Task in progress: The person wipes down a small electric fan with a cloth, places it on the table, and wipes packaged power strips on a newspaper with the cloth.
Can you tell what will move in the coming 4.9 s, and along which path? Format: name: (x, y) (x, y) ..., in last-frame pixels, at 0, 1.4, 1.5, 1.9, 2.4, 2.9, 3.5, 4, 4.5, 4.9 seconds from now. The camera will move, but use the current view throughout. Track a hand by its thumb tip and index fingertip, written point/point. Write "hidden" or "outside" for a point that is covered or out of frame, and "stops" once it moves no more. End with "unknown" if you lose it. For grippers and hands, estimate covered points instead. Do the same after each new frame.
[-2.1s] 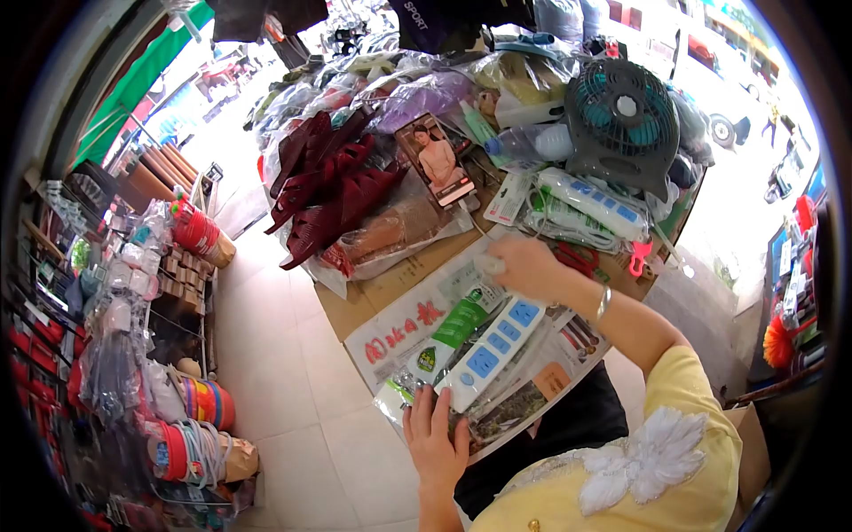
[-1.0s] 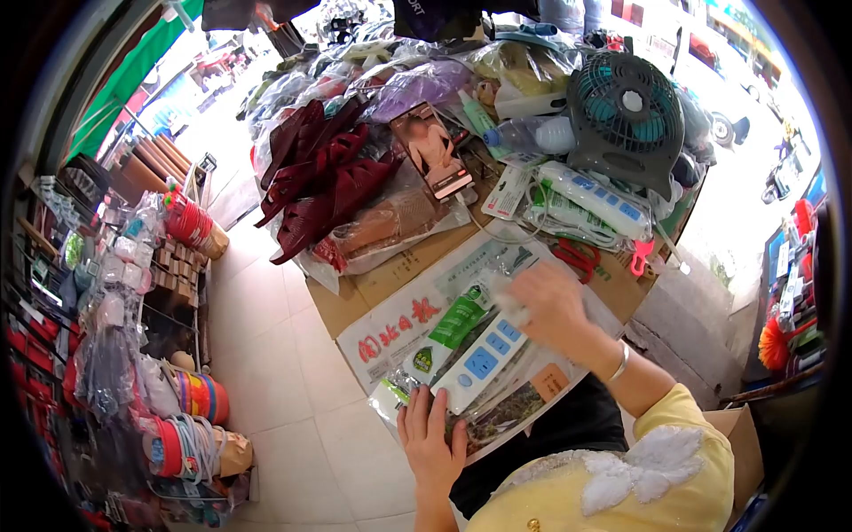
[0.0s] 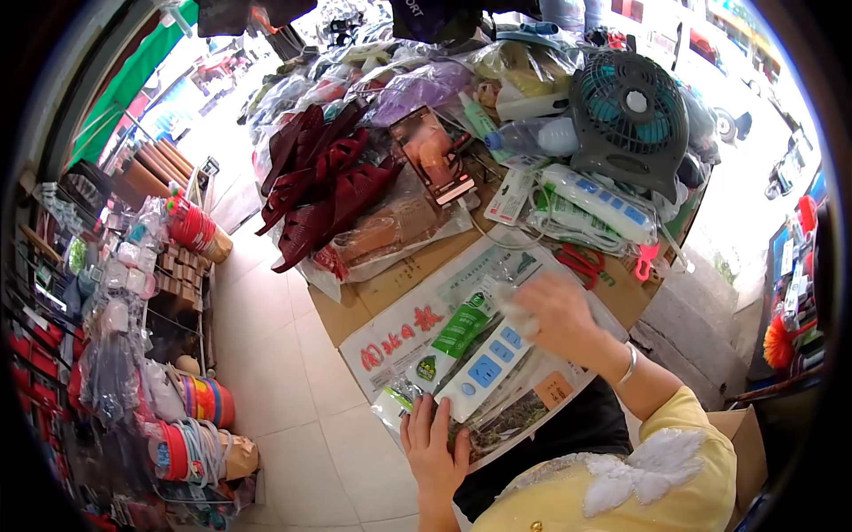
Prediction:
white wiping cloth: (515, 310) (454, 405) (461, 392) (463, 378) (484, 341) (510, 303) (557, 291) (477, 412) (598, 273) (651, 286)
power strip in green and clear packet: (466, 351) (466, 351) (466, 351) (466, 351) (466, 351) (466, 351) (469, 349) (487, 343) (487, 376) (490, 375)
right hand: (516, 325)/(511, 308) (465, 399)/(460, 393) (474, 389)/(466, 381) (485, 377)/(475, 366) (497, 352)/(483, 339) (513, 317)/(509, 303) (547, 294)/(550, 276) (487, 410)/(475, 407) (589, 273)/(593, 263) (649, 269)/(649, 260)

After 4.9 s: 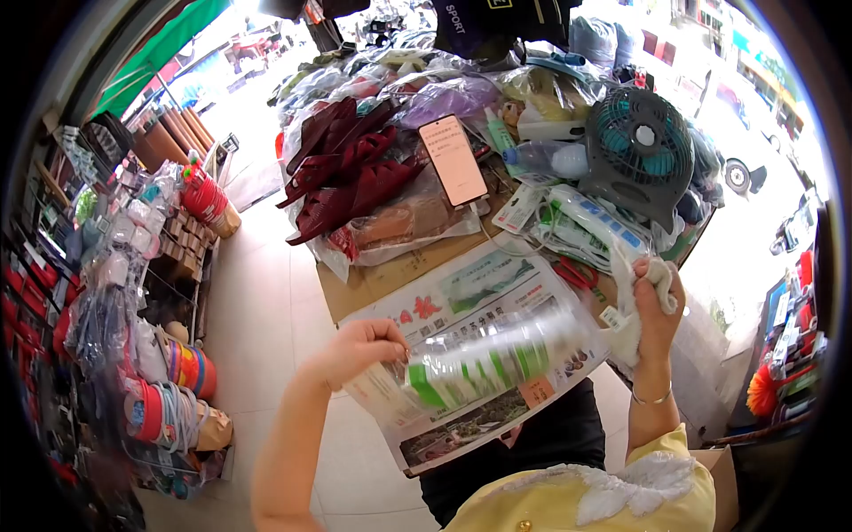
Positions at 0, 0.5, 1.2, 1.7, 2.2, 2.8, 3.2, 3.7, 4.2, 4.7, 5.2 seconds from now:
white wiping cloth: (636, 295) (546, 275) (489, 297) (470, 335) (413, 347) (400, 348) (506, 265) (508, 284) (452, 346) (438, 369) (478, 353)
power strip in green and clear packet: (479, 363) (457, 331) (458, 335) (459, 339) (467, 339) stops
left hand: (398, 350)/(403, 354) (413, 333)/(397, 325) (456, 386)/(416, 335) (460, 416)/(429, 375) (456, 414)/(434, 375) stops
right hand: (635, 279)/(637, 273) (534, 279)/(539, 261) (492, 305)/(488, 290) (472, 336)/(461, 323) (424, 340)/(424, 333) (411, 346)/(405, 333) (505, 275)/(510, 262) (515, 298)/(506, 279) (459, 346)/(449, 336) (460, 361)/(447, 353) (482, 350)/(476, 340)

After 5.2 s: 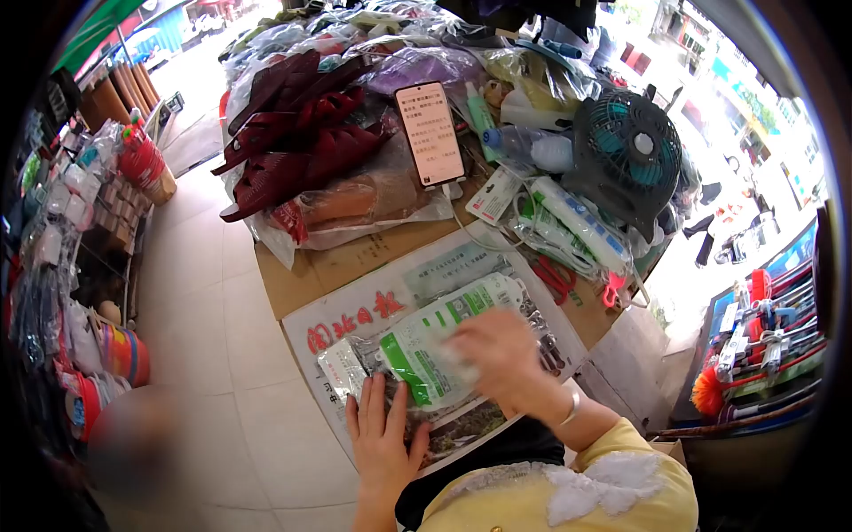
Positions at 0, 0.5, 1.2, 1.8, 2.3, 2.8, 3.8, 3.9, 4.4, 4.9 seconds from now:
white wiping cloth: (454, 363) (506, 315) (439, 364) (418, 341) (481, 289) (499, 274) (369, 355) (399, 334) (401, 378) (439, 380)
right hand: (458, 359)/(453, 349) (499, 314)/(503, 308) (448, 365)/(443, 354) (440, 354)/(437, 337) (484, 310)/(483, 292) (493, 290)/(494, 271) (390, 358)/(379, 345) (416, 347)/(402, 332) (423, 370)/(410, 357) (446, 372)/(437, 360)

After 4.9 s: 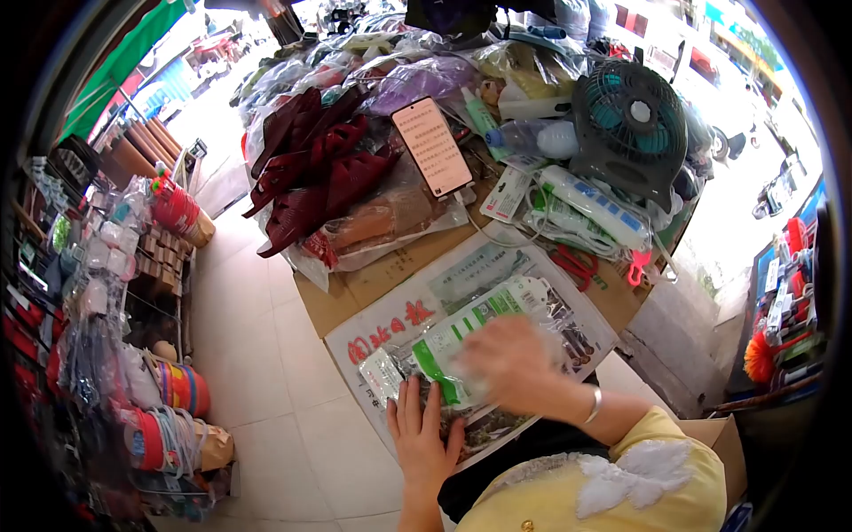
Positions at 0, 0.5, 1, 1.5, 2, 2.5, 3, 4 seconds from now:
white wiping cloth: (466, 376) (516, 316) (520, 315) (484, 359) (441, 390) (458, 380) (523, 314) (522, 312)
left hand: (458, 420)/(433, 387) (460, 422)/(433, 387) (460, 421)/(434, 388) (457, 421)/(432, 391) (452, 420)/(432, 391) (452, 418)/(431, 389) outside outside
right hand: (472, 369)/(462, 358) (515, 326)/(508, 311) (513, 329)/(506, 314) (485, 361)/(482, 348) (455, 386)/(451, 373) (475, 373)/(468, 361) (516, 323)/(524, 308) (515, 318)/(517, 301)

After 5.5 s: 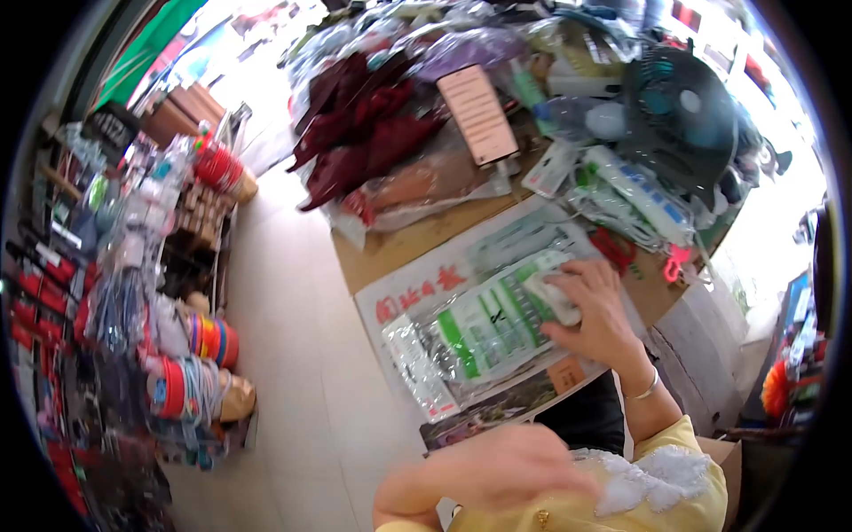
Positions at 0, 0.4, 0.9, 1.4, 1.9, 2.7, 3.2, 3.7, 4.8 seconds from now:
white wiping cloth: (552, 297) (467, 344) (517, 275) (547, 253) (541, 258) (537, 273) (518, 255) (536, 266) (541, 262)
left hand: (543, 488)/(571, 471) (481, 384)/(446, 341) (478, 395)/(431, 345) (477, 396)/(437, 346) (477, 391)/(437, 343) (527, 348)/(509, 299) (524, 355)/(510, 311) (529, 353)/(510, 311) (516, 374)/(503, 339)
right hand: (558, 312)/(561, 281) (494, 350)/(473, 327) (521, 298)/(514, 274) (538, 272)/(533, 256) (545, 285)/(530, 259) (547, 296)/(538, 269) (528, 272)/(520, 254) (546, 297)/(537, 260) (544, 286)/(537, 247)

